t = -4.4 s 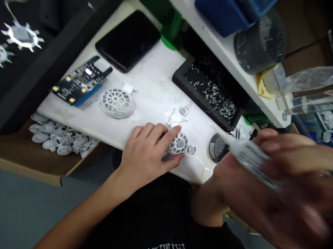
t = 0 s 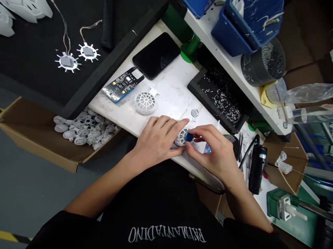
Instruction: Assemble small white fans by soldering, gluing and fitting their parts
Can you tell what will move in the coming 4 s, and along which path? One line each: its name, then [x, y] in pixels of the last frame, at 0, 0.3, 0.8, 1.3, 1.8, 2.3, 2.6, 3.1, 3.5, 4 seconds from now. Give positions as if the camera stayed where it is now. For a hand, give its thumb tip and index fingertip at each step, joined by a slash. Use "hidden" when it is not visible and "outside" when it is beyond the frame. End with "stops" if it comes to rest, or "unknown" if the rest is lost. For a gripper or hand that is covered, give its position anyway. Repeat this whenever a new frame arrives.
small blue round cap: [189, 137] [188, 137] [187, 136] [189, 138] [190, 139] [212, 176] [218, 179] [221, 160] [207, 163] hidden
white fan housing half with wires: [182, 137] [182, 137] [182, 137] [182, 137] [191, 139] [217, 168] [222, 170] [218, 155] [210, 159] [191, 174]
left hand: [186, 143]/[188, 120] [186, 143]/[188, 120] [186, 145]/[187, 120] [187, 142]/[187, 120] [187, 149]/[192, 129] [214, 181]/[214, 149] [218, 180]/[221, 151] [208, 168]/[217, 140] [201, 168]/[205, 141] [184, 153]/[197, 157]
right hand: [191, 143]/[188, 133] [190, 143]/[186, 132] [190, 142]/[185, 134] [183, 157]/[176, 134] [202, 148]/[200, 129] [214, 179]/[233, 154] [216, 178]/[235, 156] [217, 160]/[220, 139] [246, 150]/[227, 150] [198, 162]/[190, 149]

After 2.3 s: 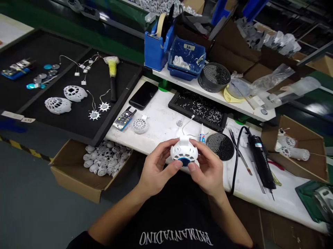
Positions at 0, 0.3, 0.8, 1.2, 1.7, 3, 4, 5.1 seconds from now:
small blue round cap: [184, 161] [190, 163] [196, 150] [184, 154] hidden hidden hidden hidden
white fan housing half with wires: [184, 154] [190, 155] [190, 147] [184, 150] [174, 165] [175, 166] [175, 171] [175, 169]
left hand: [181, 162]/[179, 141] [186, 162]/[184, 142] [187, 159]/[185, 136] [178, 158]/[177, 139] [168, 152]/[181, 154] [172, 153]/[178, 159] [177, 156]/[184, 160] [180, 157]/[183, 163]
right hand: [187, 163]/[190, 141] [189, 163]/[194, 142] [189, 150]/[189, 136] [210, 139]/[199, 142] [175, 154]/[168, 147] [188, 149]/[185, 144] [184, 151]/[182, 154] [181, 150]/[177, 148]

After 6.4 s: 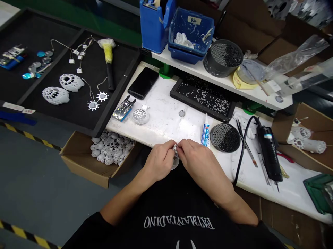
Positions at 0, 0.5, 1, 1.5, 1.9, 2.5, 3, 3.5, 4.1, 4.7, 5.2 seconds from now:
white fan housing half with wires: [174, 159] [176, 158] [174, 162] [173, 160] [176, 161] [171, 155] [171, 152] [172, 153] [175, 148] [176, 146] [175, 153]
left hand: [172, 149]/[176, 156] [173, 147]/[176, 155] [179, 150]/[182, 159] [181, 150]/[183, 158] [182, 151]/[186, 160] [176, 143]/[179, 152] [168, 137]/[176, 148] [168, 136]/[174, 149] [171, 135]/[179, 145] [173, 136]/[177, 146] [178, 141]/[181, 147]
right hand: [180, 149]/[180, 152] [181, 146]/[181, 150] [179, 142]/[175, 145] [178, 141]/[177, 147] [174, 137]/[172, 143] [183, 145]/[179, 133] [179, 148]/[177, 141] [180, 149]/[177, 147] [183, 140]/[182, 144] [182, 137]/[183, 142] [177, 140]/[182, 140]

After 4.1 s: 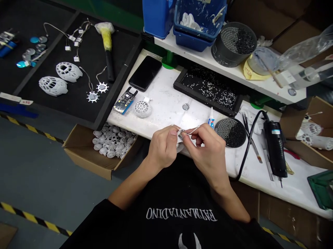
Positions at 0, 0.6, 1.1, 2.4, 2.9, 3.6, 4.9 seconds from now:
white fan housing half with wires: [180, 142] [180, 140] [179, 147] [179, 153] [180, 156] [179, 155] [177, 150]
left hand: [175, 129]/[184, 139] [177, 130]/[181, 140] [183, 135]/[185, 142] [177, 129]/[189, 146] [172, 125]/[191, 154] [174, 125]/[191, 153] [179, 136]/[182, 147]
right hand: [187, 134]/[187, 138] [186, 131]/[187, 136] [181, 134]/[187, 134] [194, 137]/[189, 129] [187, 139]/[181, 134] [193, 144]/[193, 144] [185, 141]/[190, 144]

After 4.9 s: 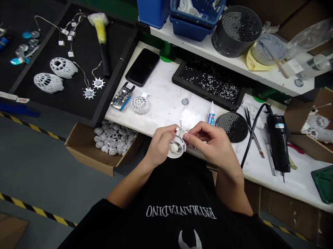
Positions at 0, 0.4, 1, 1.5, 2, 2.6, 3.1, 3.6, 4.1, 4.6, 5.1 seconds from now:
white fan housing half with wires: [176, 146] [177, 146] [180, 153] [171, 148] [132, 151] [159, 139] [158, 137] [159, 134] [173, 160] [176, 162] [172, 159]
white lattice dome fan cover: [140, 104] [140, 104] [140, 104] [140, 104] [150, 114] [163, 143] [163, 140] [162, 138] [173, 166] [176, 168] [172, 164]
left hand: [178, 132]/[181, 143] [185, 134]/[184, 143] [191, 144]/[194, 152] [179, 136]/[182, 142] [116, 134]/[139, 136] [142, 121]/[171, 124] [142, 122]/[168, 121] [151, 121]/[170, 121] [185, 160]/[188, 163] [188, 160]/[193, 164] [185, 167]/[187, 156]
right hand: [184, 137]/[189, 140] [184, 139]/[187, 136] [178, 130]/[178, 132] [188, 119]/[182, 127] [144, 119]/[142, 108] [164, 158]/[159, 130] [164, 154]/[163, 129] [163, 150]/[165, 129] [178, 150]/[169, 144] [180, 141]/[175, 145] [185, 163]/[185, 157]

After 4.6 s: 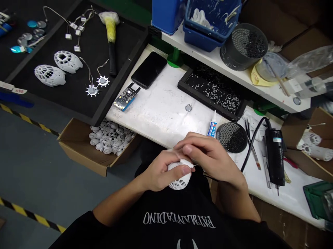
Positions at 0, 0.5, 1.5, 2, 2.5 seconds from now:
white fan housing half with wires: [179, 171] [175, 167] [181, 163] [182, 161] [189, 178]
white lattice dome fan cover: [179, 177] [175, 173] [181, 169] [183, 164] [190, 180]
left hand: [191, 170]/[196, 174] [189, 177]/[190, 165] [176, 152]/[190, 160] [186, 165]/[192, 159] [194, 187]/[201, 177]
right hand: [185, 150]/[179, 153] [188, 172]/[188, 166] [174, 168]/[186, 172] [183, 168]/[190, 173] [193, 185]/[200, 191]

